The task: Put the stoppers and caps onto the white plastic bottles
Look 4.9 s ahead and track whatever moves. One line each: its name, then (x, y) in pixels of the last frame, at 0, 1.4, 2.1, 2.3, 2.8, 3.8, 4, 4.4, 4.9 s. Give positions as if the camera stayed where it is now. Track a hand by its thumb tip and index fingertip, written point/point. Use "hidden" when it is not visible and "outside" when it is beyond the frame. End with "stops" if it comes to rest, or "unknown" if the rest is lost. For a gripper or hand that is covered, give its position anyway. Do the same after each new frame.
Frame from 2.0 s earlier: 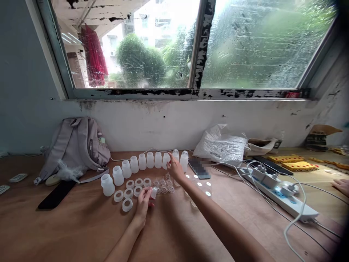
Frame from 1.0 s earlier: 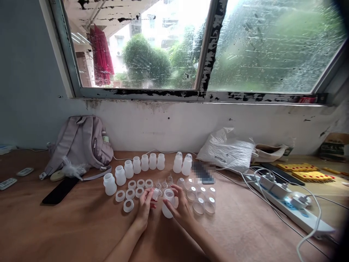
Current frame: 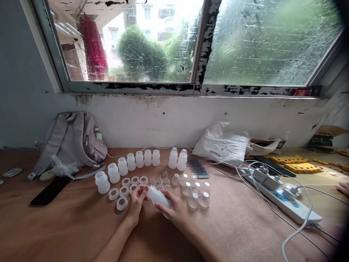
white plastic bottle: (160, 199) (162, 200) (163, 201) (161, 199) (165, 205) (160, 202) (157, 208) (159, 214) (156, 219)
white collar with clear teat: (151, 191) (152, 192) (152, 191) (152, 192) (154, 190) (152, 193) (148, 199) (148, 196) (145, 200)
left hand: (148, 187)/(150, 187) (148, 189)/(151, 185) (149, 189)/(150, 183) (149, 189)/(149, 184) (150, 190)/(151, 182) (149, 190)/(154, 186) (151, 193)/(153, 192) (152, 192)/(154, 192) (151, 198)/(151, 199)
right hand: (158, 204)/(158, 194) (159, 206)/(159, 191) (158, 202)/(159, 197) (158, 204)/(160, 195) (160, 197)/(158, 199) (156, 208)/(157, 195) (153, 213)/(157, 196) (158, 202)/(157, 203) (151, 216)/(155, 207)

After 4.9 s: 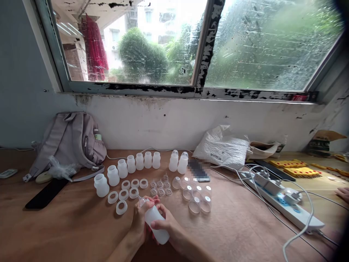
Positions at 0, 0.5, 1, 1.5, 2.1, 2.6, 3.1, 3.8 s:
white plastic bottle: (157, 225) (159, 211) (150, 203) (155, 203) (154, 208) (151, 202) (164, 160) (164, 162)
white collar with clear teat: (146, 205) (154, 190) (153, 183) (166, 189) (165, 195) (163, 193) (166, 151) hidden
clear dome cap: (177, 183) (177, 183) (176, 183) (171, 187) (169, 193) (166, 190) (167, 149) (165, 151)
left hand: (152, 202)/(152, 203) (159, 200)/(160, 193) (153, 195)/(153, 189) (159, 200)/(157, 193) (161, 205)/(159, 200) (159, 202)/(155, 196) (141, 192)/(142, 189) (137, 195)/(137, 192)
right hand: (152, 223)/(156, 212) (161, 201)/(156, 203) (177, 181)/(175, 177) (174, 184)/(173, 179) (172, 191)/(171, 189) (168, 187)/(166, 185) (164, 149)/(164, 147) (164, 150)/(164, 150)

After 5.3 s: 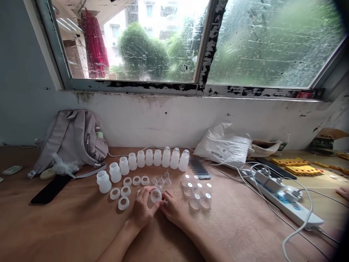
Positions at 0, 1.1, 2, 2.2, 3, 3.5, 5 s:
white collar ring: (156, 196) (159, 203) (163, 199) (163, 200) (145, 192) (141, 188) (142, 185)
clear silicone teat: (157, 195) (157, 198) (161, 202) (161, 202) (143, 193) (140, 188) (140, 185)
left hand: (159, 200)/(157, 189) (156, 195)/(157, 198) (161, 206)/(162, 203) (161, 205)/(162, 203) (145, 189)/(143, 188) (144, 186)/(143, 181) (145, 185)/(142, 182)
right hand: (162, 203)/(161, 202) (166, 206)/(159, 197) (165, 201)/(167, 200) (166, 201)/(167, 200) (163, 195)/(158, 186) (166, 192)/(161, 186) (159, 160)/(158, 159)

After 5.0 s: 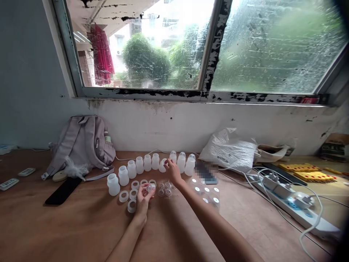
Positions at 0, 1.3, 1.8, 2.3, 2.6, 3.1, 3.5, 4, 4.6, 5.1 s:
white plastic bottle: (163, 165) (173, 201) (174, 202) (174, 206) (173, 206) (174, 210) (169, 209) (170, 216) (168, 220) (169, 210)
white collar ring: (151, 188) (161, 196) (161, 196) (161, 195) (161, 197) (162, 194) (157, 198) (159, 198) (156, 202) (162, 192)
clear silicone teat: (148, 188) (156, 194) (157, 193) (157, 192) (157, 193) (158, 190) (153, 191) (155, 192) (150, 196) (159, 186)
left hand: (154, 188)/(150, 186) (158, 189)/(157, 192) (158, 190)/(158, 191) (157, 191)/(155, 183) (159, 191)/(158, 185) (161, 197)/(160, 185) (162, 195)/(165, 189) (162, 198)/(165, 190) (160, 199)/(164, 200) (167, 199)/(169, 195)
right hand: (166, 165)/(165, 163) (170, 207)/(169, 193) (170, 208)/(170, 194) (170, 204)/(169, 200) (170, 205)/(169, 201) (172, 203)/(168, 204) (164, 217)/(167, 205) (168, 210)/(165, 209) (165, 215)/(168, 210) (172, 201)/(168, 205)

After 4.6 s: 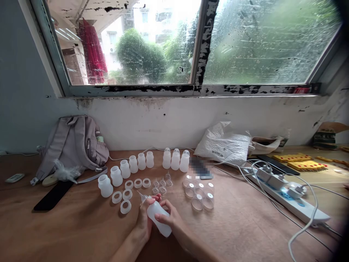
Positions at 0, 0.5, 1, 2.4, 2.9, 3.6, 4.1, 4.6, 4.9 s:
white plastic bottle: (160, 219) (161, 208) (155, 202) (156, 203) (152, 192) (157, 160) stops
clear dome cap: (197, 204) (197, 204) (197, 205) (170, 192) (160, 175) (158, 149) stops
white collar ring: (147, 201) (153, 191) (155, 183) (166, 195) (159, 179) (158, 161) (158, 152) stops
white collar ring: (125, 207) (125, 207) (125, 207) (125, 207) (125, 207) (125, 207) (125, 207) (127, 205) (137, 197)
clear silicone teat: (142, 196) (151, 185) (156, 177) (170, 192) (160, 175) hidden hidden hidden hidden
clear silicone teat: (162, 191) (162, 191) (162, 191) (162, 191) (162, 191) (162, 191) (162, 191) (163, 189) (159, 203)
left hand: (152, 198)/(157, 198) (159, 197)/(162, 192) (158, 197)/(157, 190) (163, 205)/(160, 197) (153, 193)/(149, 182) (144, 194)/(144, 185) (143, 197)/(143, 188) (126, 209)/(125, 208) (137, 204)/(138, 203)
right hand: (156, 214)/(160, 208) (164, 199)/(160, 203) (196, 199)/(197, 196) (171, 188)/(171, 188) (160, 172)/(160, 168) (157, 152)/(156, 148) (158, 153)/(156, 148) (164, 191)/(163, 189) (162, 209)/(158, 200)

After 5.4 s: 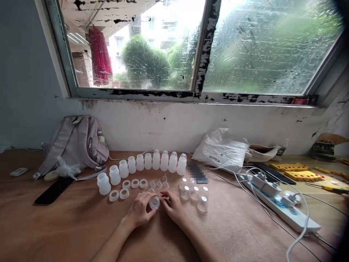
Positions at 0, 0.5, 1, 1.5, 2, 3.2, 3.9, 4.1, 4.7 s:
white plastic bottle: (148, 161) (148, 161) (148, 161) (148, 161) (148, 161) (148, 161) (148, 166) (154, 173) (159, 201)
white collar ring: (154, 202) (154, 203) (159, 203) (161, 201) (161, 204) (146, 189) (144, 185) (143, 186) (151, 190)
clear silicone teat: (155, 202) (155, 203) (155, 202) (158, 204) (158, 205) (141, 188) (139, 183) (139, 185) (147, 190)
left hand: (156, 207)/(159, 196) (157, 209)/(157, 197) (154, 196)/(156, 196) (159, 206)/(162, 200) (159, 209)/(162, 202) (143, 187)/(144, 186) (139, 184)/(141, 182) (140, 185)/(142, 184) (147, 191)/(148, 189)
right hand: (163, 199)/(160, 195) (164, 201)/(159, 197) (162, 203)/(160, 202) (162, 203)/(165, 203) (163, 205)/(164, 203) (158, 182)/(155, 173) (153, 168)/(151, 168) (160, 174)/(160, 174) (156, 201)/(158, 189)

